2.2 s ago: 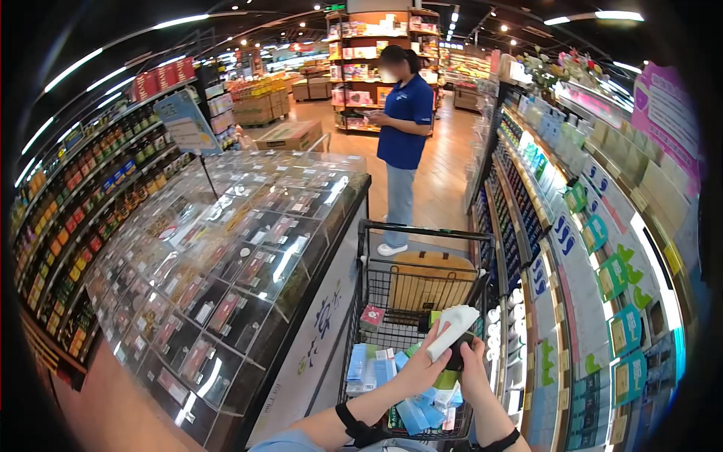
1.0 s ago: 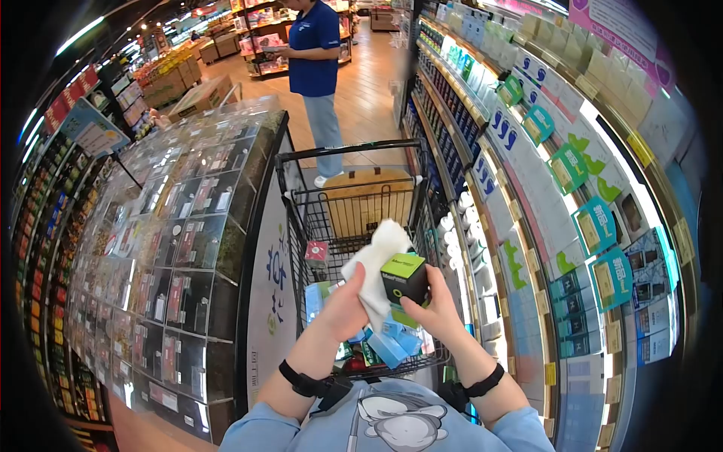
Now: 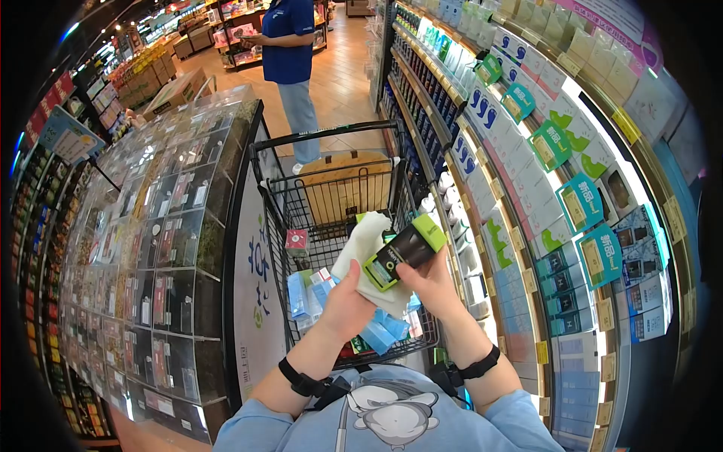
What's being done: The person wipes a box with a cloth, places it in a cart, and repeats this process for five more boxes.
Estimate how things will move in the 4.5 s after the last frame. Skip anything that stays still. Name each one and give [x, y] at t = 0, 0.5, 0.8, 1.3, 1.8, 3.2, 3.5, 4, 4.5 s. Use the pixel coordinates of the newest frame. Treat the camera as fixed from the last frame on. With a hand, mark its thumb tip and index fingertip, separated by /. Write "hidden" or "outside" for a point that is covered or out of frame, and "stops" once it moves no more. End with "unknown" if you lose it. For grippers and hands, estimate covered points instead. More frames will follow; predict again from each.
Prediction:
white cloth: [367, 258] [376, 241] [384, 257] [380, 281] [382, 275] [322, 273] [424, 260] [601, 344] [606, 308]
black and green box: [404, 252] [402, 261] [423, 247] [413, 256] [420, 255] [365, 277] stops
silver and blue box: [646, 325] [646, 325] [646, 325] [646, 325] [646, 325] [646, 325] [646, 325] [645, 318] [637, 348]
left hand: [353, 259]/[378, 248] [369, 267]/[374, 253] [385, 283]/[387, 261] [369, 269]/[389, 266] [370, 274]/[388, 274] [319, 287]/[317, 292] [416, 269]/[416, 264] [589, 337]/[604, 335] [602, 305]/[602, 301]
right hand: [401, 265]/[419, 231] [398, 282]/[417, 238] [432, 255]/[437, 219] [412, 257]/[423, 235] [424, 255]/[431, 228] [349, 283]/[364, 267] [515, 280]/[531, 263] [640, 335]/[661, 336] [643, 370]/[667, 360]

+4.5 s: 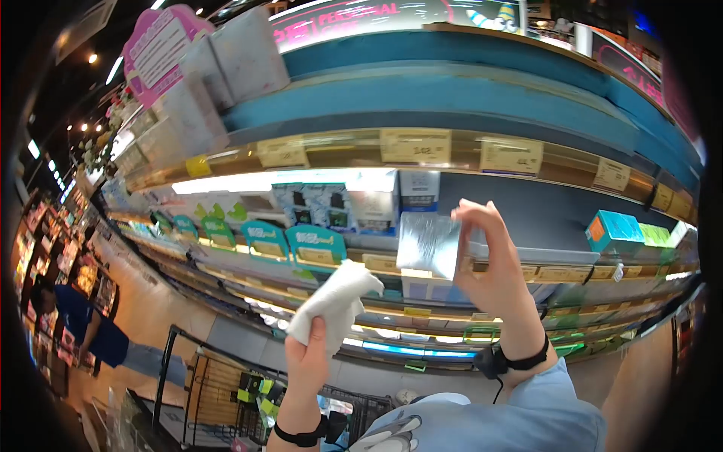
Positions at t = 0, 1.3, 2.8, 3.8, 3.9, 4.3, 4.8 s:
white cloth: [333, 303] [202, 446] outside [219, 433] [230, 437] [202, 424] [207, 419]
silver and blue box: [429, 245] [258, 443] [241, 431] [229, 393] [229, 389] [248, 418] [245, 425]
left hand: [318, 318]/[326, 302] outside/[201, 445] outside/[229, 437] outside/[221, 435] outside/[231, 438] [214, 442]/[207, 426] [231, 438]/[205, 418]
right hand: [456, 258]/[462, 217] [230, 439]/[229, 427] [244, 445]/[218, 421] [218, 399]/[214, 400] [218, 390]/[213, 394] [221, 417]/[223, 403] [221, 407]/[215, 390]

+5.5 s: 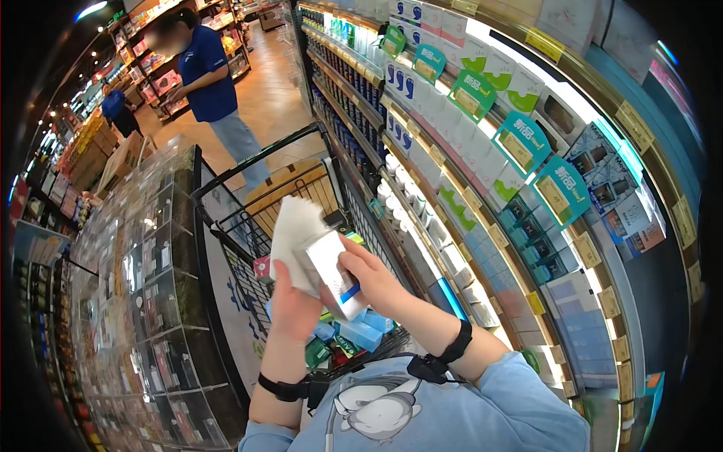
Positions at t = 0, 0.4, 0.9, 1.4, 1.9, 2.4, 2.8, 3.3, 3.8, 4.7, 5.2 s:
white cloth: [296, 240] [313, 246] [338, 305] [282, 326] [276, 317] [402, 275] [400, 260] [396, 235] [329, 264] [270, 256] [344, 286]
silver and blue box: [338, 275] [350, 264] [349, 250] [312, 298] hidden hidden hidden hidden hidden hidden hidden
silver and blue box: hidden hidden hidden hidden hidden [653, 239] [647, 240] [548, 274] [359, 279] [343, 267] [384, 239]
left hand: [275, 261]/[304, 241] [313, 274]/[329, 252] [298, 282]/[331, 272] [264, 321]/[278, 311] [255, 317]/[269, 306] [376, 262]/[393, 254] unknown
right hand: [346, 255]/[336, 247] [349, 255]/[349, 226] [353, 258]/[357, 226] [309, 292]/[322, 287] [367, 268]/[366, 257] [633, 260]/[655, 254] [641, 247]/[653, 241] [540, 292]/[565, 263] [365, 298]/[360, 265] [350, 284]/[353, 241] [389, 234]/[389, 206]

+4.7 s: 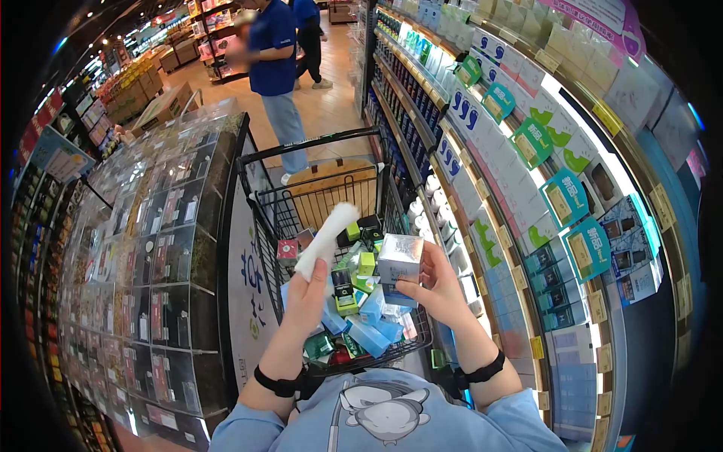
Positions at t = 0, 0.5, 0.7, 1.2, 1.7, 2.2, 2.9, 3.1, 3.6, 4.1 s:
white cloth: [325, 240] [382, 287] [388, 288] [367, 294] [384, 259] [381, 269] [379, 293] [365, 266] [394, 275] [374, 287]
silver and blue box: [400, 268] [440, 252] [418, 256] [396, 277] [407, 265] [412, 262] [429, 261] [413, 276] [427, 259] [400, 282]
left hand: [325, 263]/[327, 250] [373, 292]/[379, 286] [370, 274]/[397, 277] [358, 274]/[379, 278] [381, 289]/[385, 273] [385, 299]/[385, 279] [363, 292]/[381, 291] [360, 282]/[366, 276] [380, 284]/[386, 268] [365, 287]/[378, 291]
right hand: [400, 285]/[412, 246] [447, 248]/[449, 224] [409, 270]/[432, 245] [395, 304]/[395, 270] [393, 278]/[405, 251] [424, 260]/[421, 251] [418, 280]/[443, 254] [404, 279]/[421, 254] [422, 255]/[427, 241] [413, 294]/[416, 256]

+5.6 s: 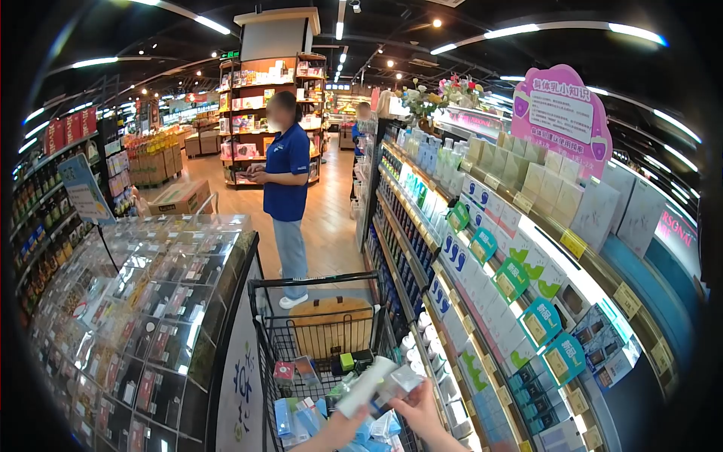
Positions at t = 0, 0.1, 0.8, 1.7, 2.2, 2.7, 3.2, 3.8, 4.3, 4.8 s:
white cloth: [365, 386] [378, 390] [373, 405] [363, 395] [331, 406] [317, 387] [324, 415] [314, 411] [421, 390] [544, 383]
silver and blue box: [395, 389] [400, 390] [423, 373] [393, 387] [363, 408] [341, 410] [364, 400] [357, 401] hidden hidden
left hand: [366, 409]/[369, 399] [372, 410]/[369, 392] [370, 412]/[378, 399] [358, 415]/[360, 411] [329, 400]/[347, 402] [315, 405]/[319, 404] [314, 408]/[330, 412] [305, 401]/[324, 405] [418, 395]/[414, 384] [539, 387]/[534, 375]
right hand: [391, 402]/[411, 378] [388, 403]/[409, 381] [421, 388]/[440, 364] [396, 390]/[406, 374] [352, 427]/[365, 387] [334, 416]/[347, 389] [352, 401]/[369, 388] [354, 400]/[367, 399] [511, 402]/[527, 389] [610, 381]/[634, 369]

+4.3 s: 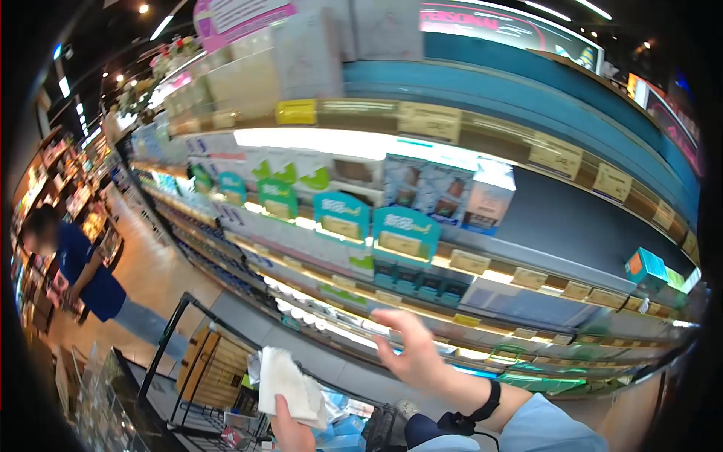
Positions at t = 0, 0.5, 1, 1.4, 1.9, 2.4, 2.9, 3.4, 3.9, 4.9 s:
white cloth: [290, 388] [396, 293] [349, 315] [303, 380] [233, 441] [224, 427] [262, 445] [286, 450] [236, 423] outside
silver and blue box: [489, 197] [483, 201] [492, 262] [350, 373] [266, 414] [260, 415] [252, 388] [257, 425] [270, 413] [281, 428]
left hand: [290, 399]/[282, 386] [390, 310]/[375, 294] [345, 341]/[328, 323] [331, 410]/[300, 378] outside/[234, 438] [254, 451]/[241, 430] outside/[271, 443] [250, 448]/[263, 434] [248, 440]/[259, 426] [276, 450]/[285, 438]
right hand: [377, 343]/[380, 316] [492, 224]/[517, 188] [518, 273]/[530, 236] [357, 393]/[340, 359] [265, 433]/[258, 395] [250, 428]/[246, 407] [256, 400]/[254, 390] [270, 447]/[247, 416] [273, 424]/[260, 404] [280, 430]/[268, 401]

